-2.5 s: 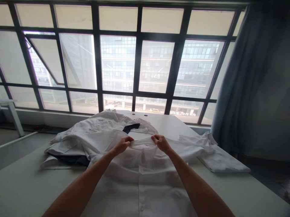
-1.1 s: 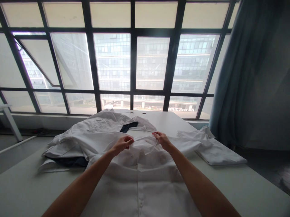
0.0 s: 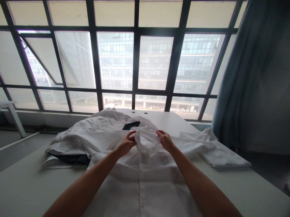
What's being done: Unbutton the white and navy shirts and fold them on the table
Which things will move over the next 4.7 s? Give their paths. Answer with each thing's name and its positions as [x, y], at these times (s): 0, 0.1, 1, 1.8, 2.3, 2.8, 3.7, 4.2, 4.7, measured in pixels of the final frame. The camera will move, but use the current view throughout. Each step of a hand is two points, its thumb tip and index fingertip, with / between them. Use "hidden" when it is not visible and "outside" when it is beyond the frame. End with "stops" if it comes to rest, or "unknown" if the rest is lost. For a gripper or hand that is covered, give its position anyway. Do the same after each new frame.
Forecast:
left hand: [137, 144]/[137, 132] [138, 142]/[137, 133] [144, 144]/[146, 143] [143, 148]/[145, 148] [141, 146]/[143, 145] [146, 146]/[145, 150] [147, 146]/[145, 151] [138, 132]/[138, 134] [121, 136]/[122, 134]
right hand: [156, 131]/[156, 132] [155, 132]/[156, 132] [151, 138]/[153, 138] [152, 137]/[152, 132] [155, 134]/[155, 130] [148, 138]/[149, 134] [147, 145]/[151, 147] [154, 136]/[152, 135] [167, 142]/[168, 138]

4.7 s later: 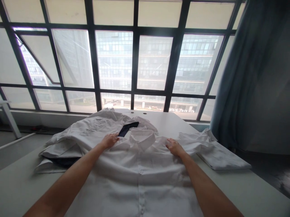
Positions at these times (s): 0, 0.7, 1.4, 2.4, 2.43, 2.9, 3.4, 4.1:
white button-up shirt: [140, 177] [140, 170] [140, 167] [140, 169] [140, 171] [138, 173] [140, 182] [141, 192]
left hand: [119, 138]/[120, 135] [125, 138]/[125, 135] [130, 141]/[130, 136] [131, 141]/[130, 136] [130, 141]/[130, 136] [128, 137]/[127, 136] [83, 134]/[79, 138] [120, 161]/[123, 164]
right hand: [167, 144]/[167, 139] [157, 140]/[158, 137] [150, 134]/[147, 130] [138, 145]/[138, 142] [137, 148]/[137, 144] [130, 157]/[134, 149] [152, 152]/[150, 152] [166, 146]/[159, 150]

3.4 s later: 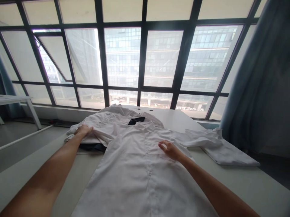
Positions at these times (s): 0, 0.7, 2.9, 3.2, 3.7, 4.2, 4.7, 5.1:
white button-up shirt: [147, 170] [149, 176] [148, 169] [147, 171] [147, 167] [147, 167] [147, 168] [145, 166]
left hand: [98, 125]/[94, 129] [130, 149]/[133, 152] [127, 126]/[127, 124] [129, 134]/[128, 129] [129, 132]/[126, 127] [128, 133]/[127, 128] [129, 135]/[126, 131] [129, 136]/[126, 131]
right hand: [159, 144]/[157, 144] [173, 138]/[165, 143] [186, 181]/[178, 172] [177, 167]/[173, 157] [172, 198]/[160, 161] [166, 184]/[161, 158] [165, 188]/[160, 158] [197, 138]/[196, 136]

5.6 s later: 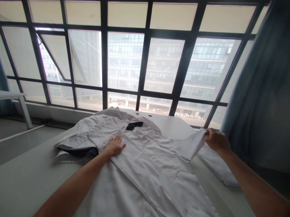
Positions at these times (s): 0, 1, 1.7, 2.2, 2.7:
white button-up shirt: [143, 176] [141, 195] [143, 198] stops
left hand: [125, 144]/[122, 139] [134, 150]/[131, 153] [122, 193]/[127, 167] [119, 189]/[123, 171] [110, 204]/[118, 191]
right hand: [204, 134]/[201, 132] [179, 154]/[181, 159] [173, 163]/[170, 163] [190, 166]/[184, 163] [192, 165]/[189, 163]

